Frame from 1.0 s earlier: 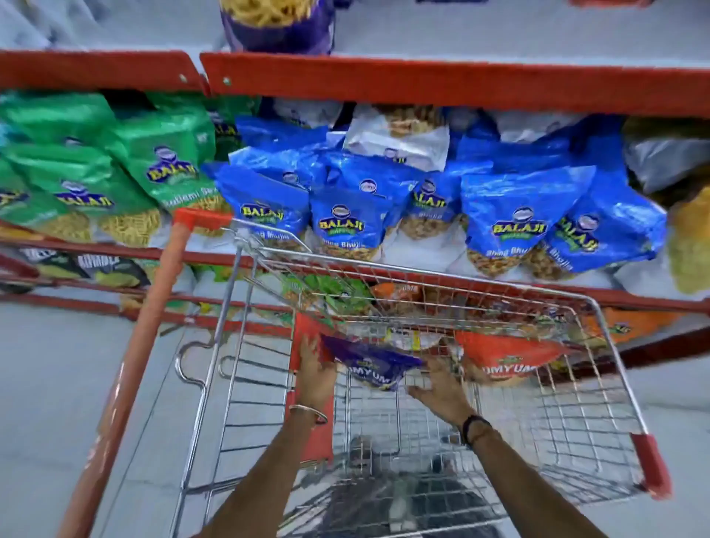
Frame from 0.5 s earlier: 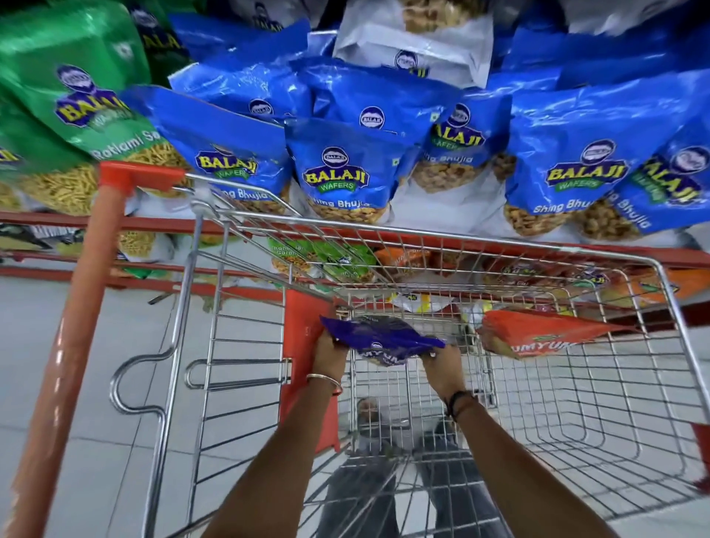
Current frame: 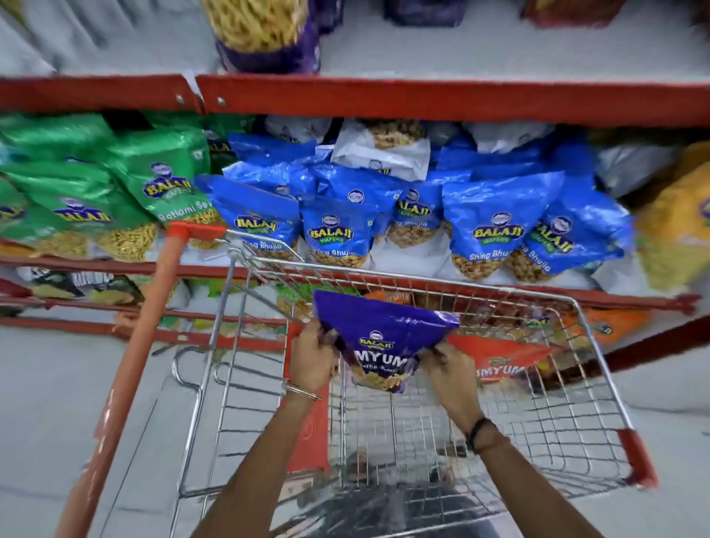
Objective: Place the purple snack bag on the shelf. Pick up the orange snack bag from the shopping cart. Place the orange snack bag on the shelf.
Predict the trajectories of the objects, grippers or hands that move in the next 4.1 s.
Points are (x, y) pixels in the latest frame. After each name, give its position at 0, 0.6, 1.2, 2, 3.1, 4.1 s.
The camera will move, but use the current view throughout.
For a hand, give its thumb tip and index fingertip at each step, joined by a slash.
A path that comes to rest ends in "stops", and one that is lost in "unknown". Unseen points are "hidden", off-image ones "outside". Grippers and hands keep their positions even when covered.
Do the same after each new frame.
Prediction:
purple Numyums snack bag: (380, 341) (458, 47) outside outside (466, 27) (466, 27)
orange Numyums snack bag: (499, 359) (499, 359) (499, 359) (499, 359) (499, 359) (533, 319)
left hand: (332, 333)/(336, 326) (349, 37)/outside outside outside (451, 369)/(440, 348) (475, 320)/(487, 306)
right hand: (422, 350)/(413, 353) (549, 44)/(537, 62) outside outside (545, 391)/(546, 385) (582, 332)/(602, 340)

